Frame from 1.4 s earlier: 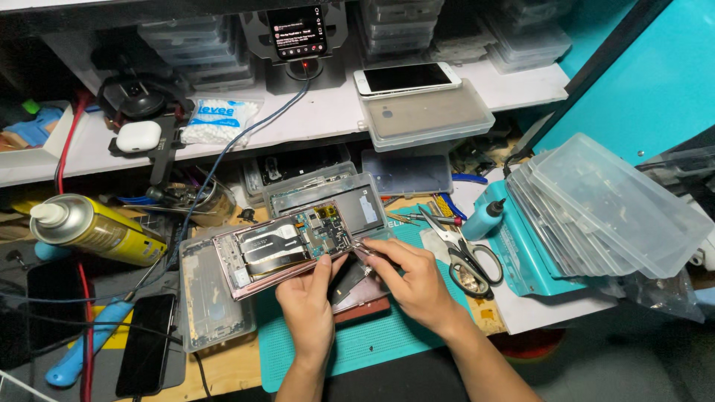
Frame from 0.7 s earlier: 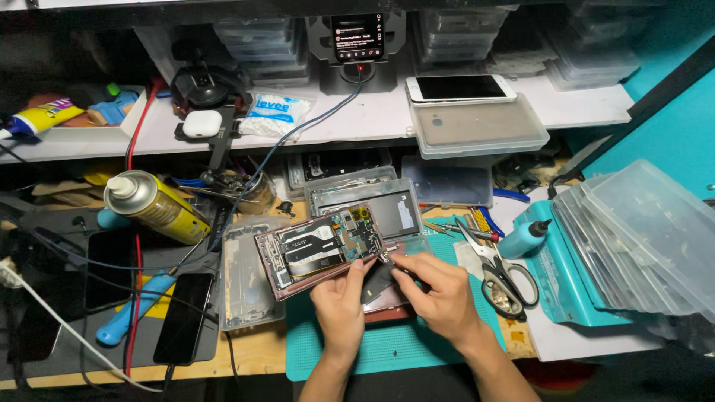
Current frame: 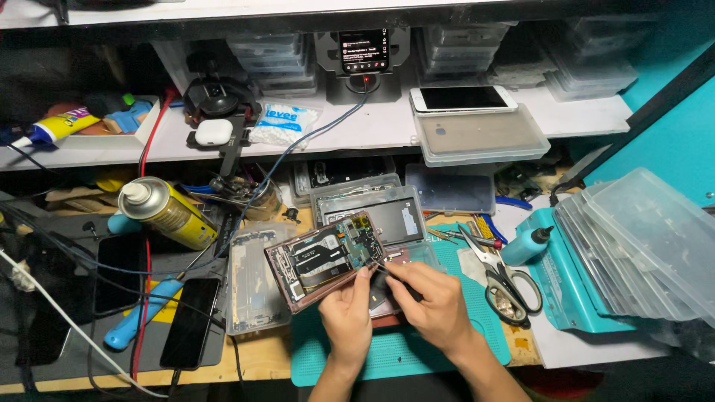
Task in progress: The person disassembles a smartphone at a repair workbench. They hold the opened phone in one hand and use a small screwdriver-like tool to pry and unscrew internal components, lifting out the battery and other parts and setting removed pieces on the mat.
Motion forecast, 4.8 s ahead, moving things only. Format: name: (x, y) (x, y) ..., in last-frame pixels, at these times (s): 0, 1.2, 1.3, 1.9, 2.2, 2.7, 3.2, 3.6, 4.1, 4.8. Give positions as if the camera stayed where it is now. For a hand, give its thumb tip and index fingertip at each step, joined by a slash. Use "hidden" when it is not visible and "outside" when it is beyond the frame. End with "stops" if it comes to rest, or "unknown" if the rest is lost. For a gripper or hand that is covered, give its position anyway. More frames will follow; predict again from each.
opened pink-framed smartphone: (325, 260) (312, 258) (309, 257) (310, 253) (317, 254) (325, 259) stops
curved metal tweezers: (402, 283) (420, 277) (420, 277) (449, 253) (449, 256) (437, 259) (427, 256) (427, 256) (427, 259) (429, 275)
left hand: (363, 274)/(362, 261) (352, 265)/(351, 262) (347, 268)/(342, 257) (341, 259)/(349, 245) (351, 262)/(358, 249) (365, 269)/(368, 254) stops
right hand: (391, 281)/(390, 264) (410, 266)/(411, 245) (413, 262)/(402, 250) (435, 255)/(422, 237) (427, 259)/(417, 251) (411, 266)/(404, 260) (404, 265)/(400, 259) (402, 265)/(399, 257) (400, 266)/(398, 257) (396, 274)/(400, 267)

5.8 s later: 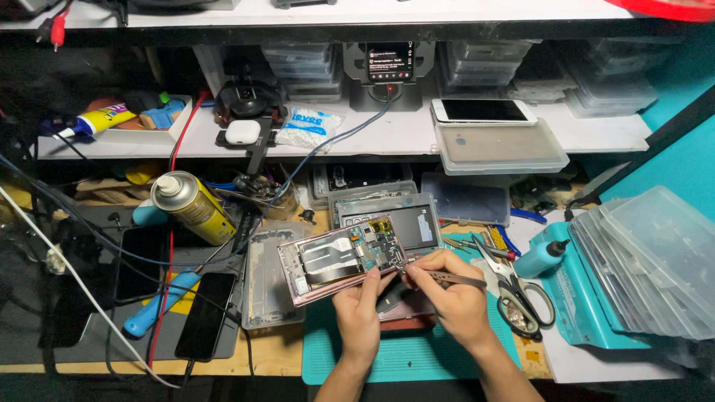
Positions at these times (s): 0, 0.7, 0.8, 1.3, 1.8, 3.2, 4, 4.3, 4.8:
opened pink-framed smartphone: (342, 260) (343, 265) (343, 265) (342, 268) (341, 262) (341, 253) (404, 314) (385, 285) (373, 282)
curved metal tweezers: (449, 278) (447, 280) (447, 280) (445, 281) (456, 273) (440, 259) (449, 245) (475, 250) (461, 254)
small black phone cover piece: (391, 246) (389, 245) (389, 245) (387, 244) (390, 245) (389, 247) (414, 259) (371, 233) (357, 231)
left hand: (375, 271)/(390, 265) (378, 277)/(382, 264) (379, 278)/(383, 265) (379, 279)/(383, 267) (372, 276)/(385, 268) (362, 269)/(383, 266) (409, 296)/(415, 273) (379, 267)/(379, 247) (367, 265)/(377, 246)
right hand: (415, 271)/(416, 272) (412, 275)/(413, 275) (412, 275)/(413, 277) (408, 275)/(409, 276) (424, 266)/(424, 266) (446, 238)/(427, 253) (431, 243)/(430, 265) (479, 223)/(443, 237) (442, 255)/(434, 244)

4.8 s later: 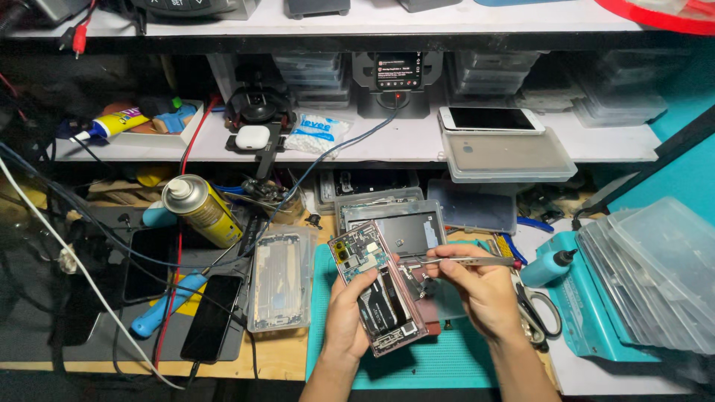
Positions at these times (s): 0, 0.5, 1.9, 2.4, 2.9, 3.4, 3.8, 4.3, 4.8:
opened pink-framed smartphone: (378, 288) (390, 292) (392, 297) (393, 302) (394, 302) (396, 304) (400, 306) (394, 302) (384, 303)
curved metal tweezers: (467, 261) (460, 275) (456, 277) (452, 282) (454, 283) (455, 287) (466, 284) (454, 292) (442, 299)
small black phone cover piece: (362, 237) (378, 243) (384, 247) (382, 249) (384, 250) (387, 251) (391, 255) (391, 251) (385, 252)
left hand: (372, 271)/(382, 251) (395, 279)/(399, 264) (399, 284)/(399, 269) (397, 285)/(398, 270) (400, 287)/(400, 271) (398, 288)/(403, 271) (403, 290)/(406, 272) (400, 286)/(405, 270) (387, 280)/(396, 270)
right hand: (447, 262)/(439, 251) (433, 274)/(426, 261) (428, 270)/(425, 262) (425, 274)/(421, 264) (425, 277)/(424, 266) (428, 278)/(424, 265) (435, 274)/(434, 262) (434, 280)/(430, 266) (423, 286)/(420, 271)

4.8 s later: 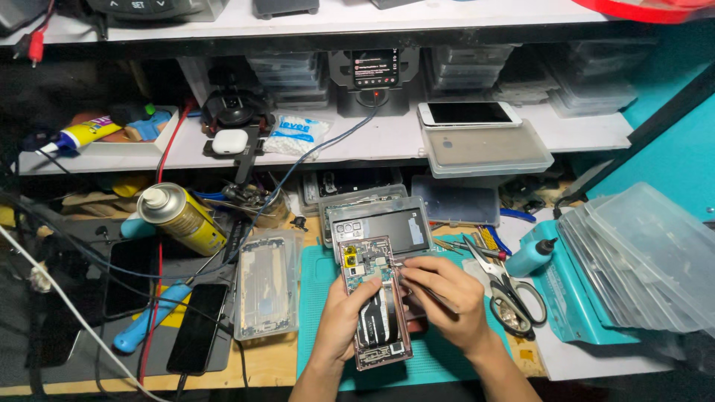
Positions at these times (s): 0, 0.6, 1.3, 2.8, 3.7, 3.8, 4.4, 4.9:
opened pink-framed smartphone: (374, 301) (378, 302) (380, 305) (380, 305) (330, 285) (339, 284) (377, 292) (379, 294)
curved metal tweezers: (431, 294) (438, 297) (437, 297) (438, 306) (451, 262) (458, 260) (465, 267) (447, 279)
small black phone cover piece: (373, 250) (379, 250) (380, 253) (382, 250) (413, 279) (421, 278) hidden hidden
left hand: (376, 279)/(385, 268) (379, 277)/(389, 269) (385, 283)/(389, 271) (381, 286)/(384, 273) (322, 285)/(325, 249) (333, 283)/(338, 248) (377, 296)/(379, 257) (382, 292)/(381, 261)
right hand: (412, 282)/(408, 268) (419, 283)/(415, 269) (421, 286)/(417, 273) (424, 287)/(420, 275) (426, 270)/(426, 262) (434, 267)/(435, 257) (441, 270)/(437, 259) (422, 282)/(422, 267)

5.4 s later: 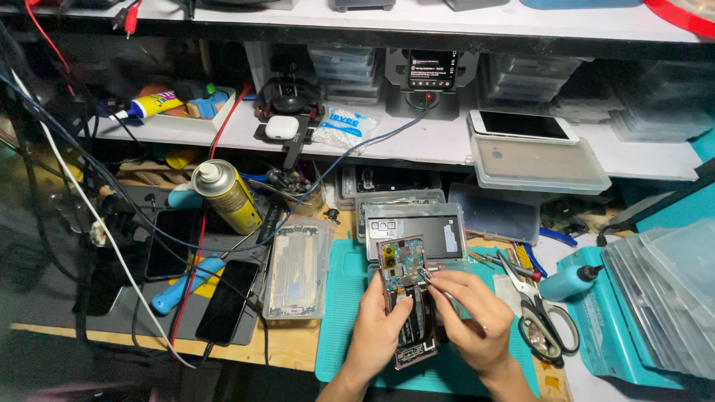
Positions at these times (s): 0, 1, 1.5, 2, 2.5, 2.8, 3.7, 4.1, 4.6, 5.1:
opened pink-framed smartphone: (408, 301) (397, 296) (399, 294) (395, 292) (398, 297) (392, 290) (396, 294) (391, 283) (391, 282) (385, 266)
curved metal tweezers: (449, 298) (433, 303) (436, 299) (427, 312) (441, 304) (465, 296) (455, 291) (471, 285) (455, 284) (480, 281)
left hand: (411, 297)/(409, 266) (402, 290)/(400, 263) (404, 287)/(402, 261) (397, 272)/(394, 259) (396, 274)/(397, 262) (388, 269)/(389, 259) (396, 286)/(391, 260) (392, 292)/(386, 249) (383, 282)/(384, 247) (380, 280)/(377, 241)
right hand: (436, 292)/(438, 279) (419, 286)/(419, 274) (421, 285)/(422, 272) (418, 298)/(412, 277) (425, 284)/(425, 270) (440, 275)/(443, 264) (435, 276)/(437, 265) (443, 284)/(441, 272) (433, 288)/(431, 279) (452, 278)/(450, 267)

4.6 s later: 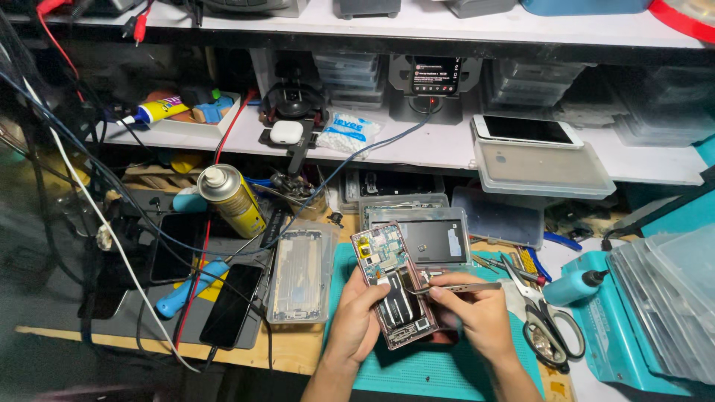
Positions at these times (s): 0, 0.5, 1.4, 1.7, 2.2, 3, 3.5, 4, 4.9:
opened pink-framed smartphone: (394, 286) (388, 270) (375, 258) (371, 259) (361, 260) (362, 263) (365, 265) (365, 267) (370, 265)
curved metal tweezers: (458, 288) (483, 286) (479, 285) (460, 296) (417, 307) (482, 286) (487, 277) (475, 288) (485, 272)
left hand: (386, 287)/(387, 251) (384, 284)/(380, 245) (395, 275)/(403, 257) (397, 271)/(416, 260) (389, 273)/(406, 260) (383, 280)/(401, 271) (399, 285)/(404, 273) (400, 288)/(402, 274) (405, 291)/(409, 282)
right hand: (436, 292)/(434, 283) (456, 282)/(453, 271) (481, 282)/(465, 273) (460, 299)/(454, 289) (424, 314)/(422, 303) (467, 282)/(459, 271) (472, 277)/(478, 270) (459, 283)/(465, 285) (475, 268)/(478, 271)

